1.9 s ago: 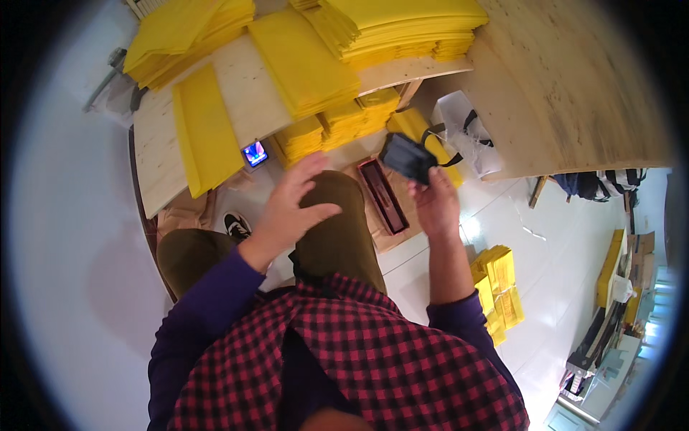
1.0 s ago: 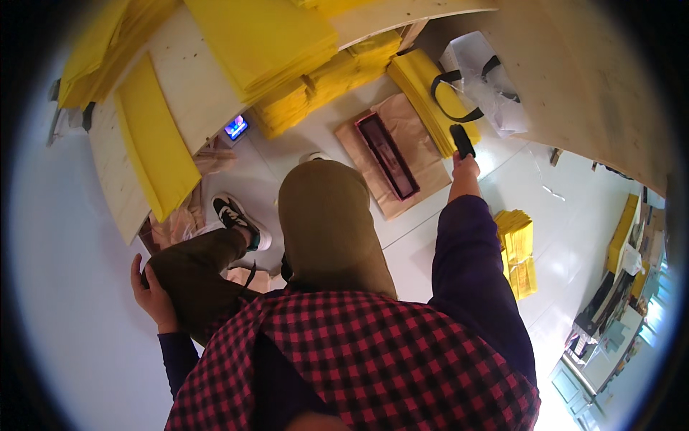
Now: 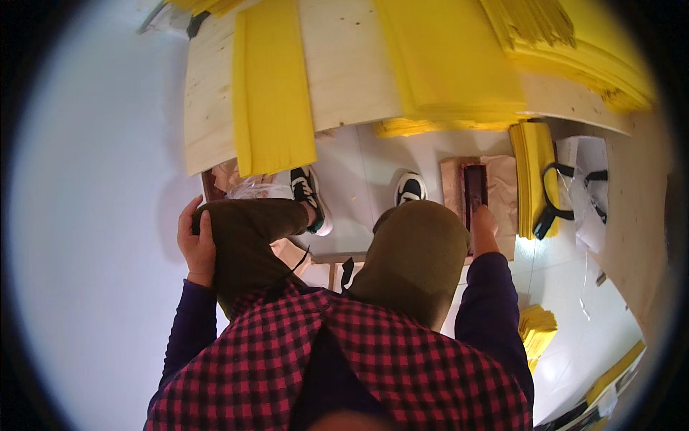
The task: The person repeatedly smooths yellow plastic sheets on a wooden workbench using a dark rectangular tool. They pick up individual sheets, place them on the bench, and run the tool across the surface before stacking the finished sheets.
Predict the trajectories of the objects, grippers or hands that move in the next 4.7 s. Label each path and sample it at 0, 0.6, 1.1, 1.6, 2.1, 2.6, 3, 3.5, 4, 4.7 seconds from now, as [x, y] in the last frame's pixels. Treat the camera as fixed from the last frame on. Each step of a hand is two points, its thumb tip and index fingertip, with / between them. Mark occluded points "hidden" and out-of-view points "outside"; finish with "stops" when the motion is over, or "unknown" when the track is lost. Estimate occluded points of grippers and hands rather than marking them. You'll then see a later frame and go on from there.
long dark red wooden stamp: [476, 205] [493, 228] [579, 294] [244, 96] [257, 81] [271, 85] [275, 83] [278, 84] [277, 84] [296, 126]
yellow sheet: [272, 84] [272, 84] [273, 79] [270, 84] [265, 93] [264, 94] [265, 94] [265, 93] [262, 94] [254, 95]
left hand: [205, 213]/[199, 199] [206, 196]/[208, 179] [259, 138]/[285, 135] [281, 142]/[291, 138] [283, 151]/[292, 147] [283, 153]/[292, 149] [285, 153]/[294, 148] [285, 154]/[294, 150] [284, 155]/[291, 152] [267, 149]/[274, 141]
right hand: [478, 209]/[481, 212] [495, 232]/[503, 234] [585, 298]/[586, 295] [297, 36]/[371, 59] [257, 59]/[286, 56] [269, 66]/[295, 61] [272, 64]/[297, 60] [273, 68]/[298, 56] [272, 65]/[297, 58] [330, 81]/[346, 102]

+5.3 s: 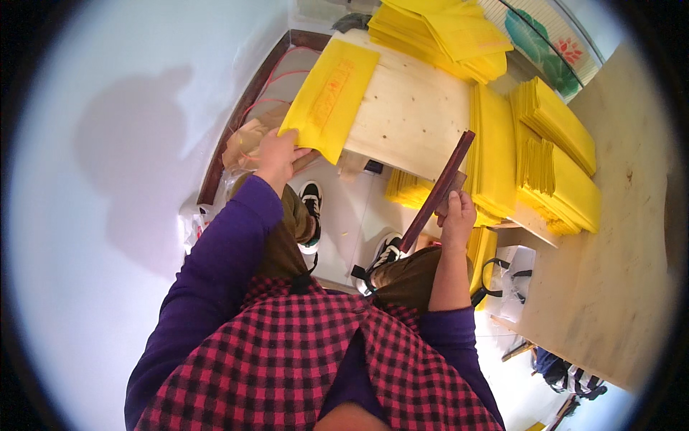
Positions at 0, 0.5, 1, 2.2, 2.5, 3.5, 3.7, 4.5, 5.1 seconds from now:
long dark red wooden stamp: [439, 191] [443, 196] [495, 225] [496, 226] [489, 218] [522, 227] [562, 257] [435, 280] [424, 275]
yellow sheet: hidden hidden hidden [472, 151] [431, 145] [419, 140] [421, 138] [411, 140] [405, 138]
left hand: [296, 130]/[299, 126] [290, 122]/[275, 118] [469, 168]/[465, 169] [437, 158]/[433, 156] [395, 155]/[391, 155] [385, 171]/[387, 175] [387, 170]/[390, 171] [377, 160]/[377, 164] [372, 165]/[375, 172]
right hand: [453, 191]/[448, 199] [452, 202]/[449, 205] [505, 235]/[499, 229] [500, 238]/[495, 236] [494, 230]/[488, 229] [530, 239]/[524, 234] [568, 275]/[570, 262] [441, 282]/[445, 285] [430, 279]/[427, 281]

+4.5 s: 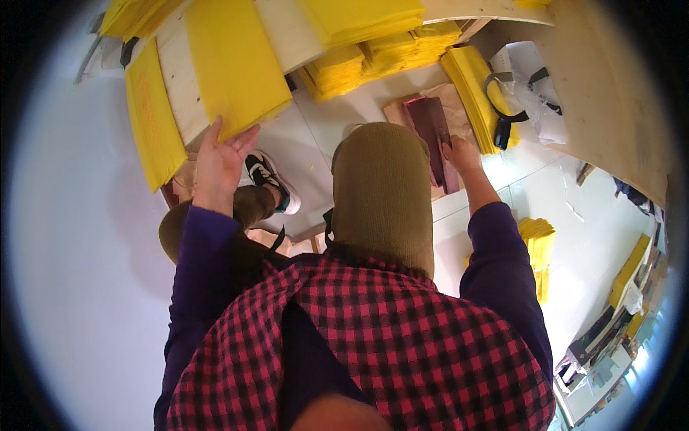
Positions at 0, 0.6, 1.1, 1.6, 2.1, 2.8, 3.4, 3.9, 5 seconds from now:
long dark red wooden stamp: [437, 144] [428, 142] [428, 141] [431, 141] [537, 72] [243, 24] [244, 42] [252, 41] [288, 39]
yellow sheet: [236, 62] [234, 64] [232, 63] [236, 62] [230, 56] [231, 60] [233, 58] [232, 61] [220, 62]
left hand: [219, 119]/[234, 114] [219, 129]/[238, 123] [221, 129]/[236, 125] [219, 130]/[244, 126] [231, 118]/[250, 110] [256, 116]/[272, 109] [258, 116]/[274, 109] [257, 118]/[272, 110] [218, 109]/[232, 103]
right hand: [444, 142]/[453, 142] [436, 143]/[437, 146] [430, 145]/[434, 147] [439, 146]/[447, 149] [541, 97]/[546, 90] [229, 10]/[258, 5] [228, 29]/[254, 24] [235, 34]/[257, 23] [301, 21]/[307, 36]

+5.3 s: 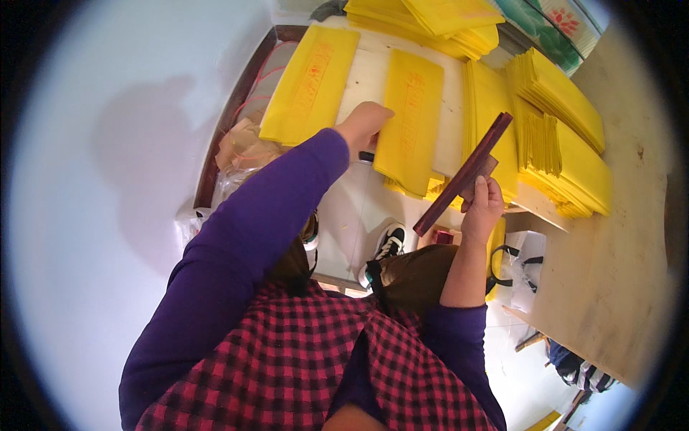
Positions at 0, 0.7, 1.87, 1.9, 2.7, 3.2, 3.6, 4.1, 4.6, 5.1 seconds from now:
long dark red wooden stamp: [465, 173] [455, 168] [449, 165] [450, 166] [453, 167] [451, 166] [473, 176] [508, 202] [506, 200] [487, 187]
yellow sheet: [410, 121] [321, 79] [309, 88] [308, 88] [310, 82] stops
yellow sheet: hidden hidden hidden hidden hidden hidden hidden [492, 132] [489, 130] [406, 122]
left hand: [394, 112]/[396, 118] [307, 64]/[317, 58] [291, 74]/[290, 66] [291, 74]/[289, 66] [307, 148]/[321, 112] [314, 151]/[329, 119] [345, 133]/[359, 105] [480, 144]/[474, 147] [473, 132]/[471, 132] [379, 134]/[382, 132]
right hand: [481, 176]/[474, 180] [468, 172]/[466, 183] [462, 166]/[460, 178] [463, 166]/[460, 178] [465, 168]/[462, 179] [464, 169]/[460, 175] [484, 181]/[481, 189] [518, 211]/[511, 212] [516, 208]/[510, 213] [497, 194]/[493, 200]

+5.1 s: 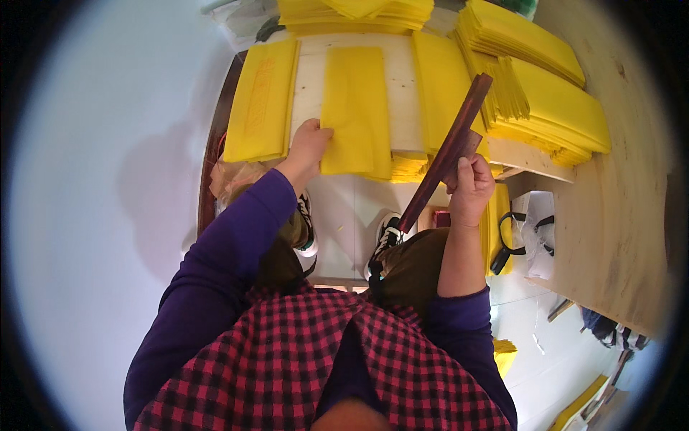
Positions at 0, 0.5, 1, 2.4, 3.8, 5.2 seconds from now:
long dark red wooden stamp: [449, 152] [388, 118] [360, 101] [364, 96] [405, 147] [400, 145]
yellow sheet: [356, 111] [353, 107] [349, 108] [348, 111] [262, 95] [265, 104]
left hand: [333, 130]/[337, 127] [327, 141]/[321, 134] [338, 164]/[346, 164] [338, 156]/[347, 156] [245, 83]/[252, 75] [243, 98]/[245, 89]
right hand: [462, 156]/[460, 164] [399, 107]/[412, 120] [356, 86]/[374, 88] [363, 82]/[380, 88] [418, 144]/[427, 159] [413, 141]/[420, 155]

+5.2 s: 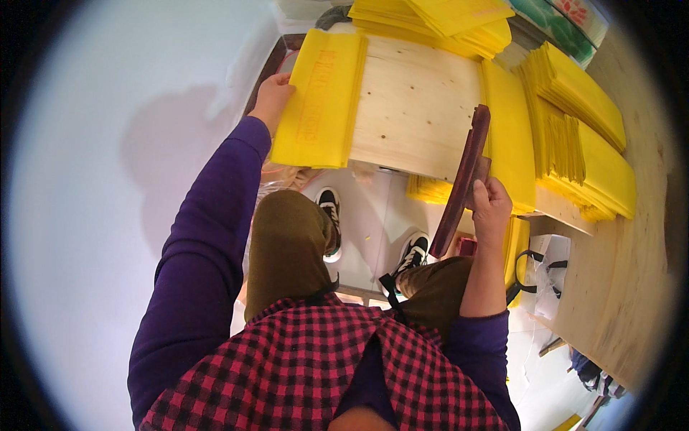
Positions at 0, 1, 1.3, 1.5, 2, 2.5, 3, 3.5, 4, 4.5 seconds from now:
long dark red wooden stamp: [463, 180] [527, 206] [531, 212] [530, 212] [529, 210] [531, 211] [527, 206] [510, 195] [503, 191] [497, 188]
yellow sheet: hidden [509, 137] [511, 138] [510, 137] [506, 137] [507, 137] [470, 137] [423, 122] [424, 125] [426, 128]
left hand: [296, 86]/[299, 77] [490, 149]/[487, 151] [501, 142]/[497, 141] [500, 140]/[497, 138] [487, 139]/[479, 127] [491, 146]/[482, 128] [445, 138]/[444, 133] [398, 120]/[389, 109] [411, 170]/[405, 139] [423, 195]/[424, 155]
right hand: [476, 180]/[479, 195] [539, 214]/[531, 218] [543, 221]/[536, 220] [541, 221]/[534, 223] [540, 217]/[533, 223] [541, 218]/[535, 225] [538, 214]/[532, 220] [523, 200]/[519, 207] [517, 195]/[512, 204] [511, 190]/[507, 200]

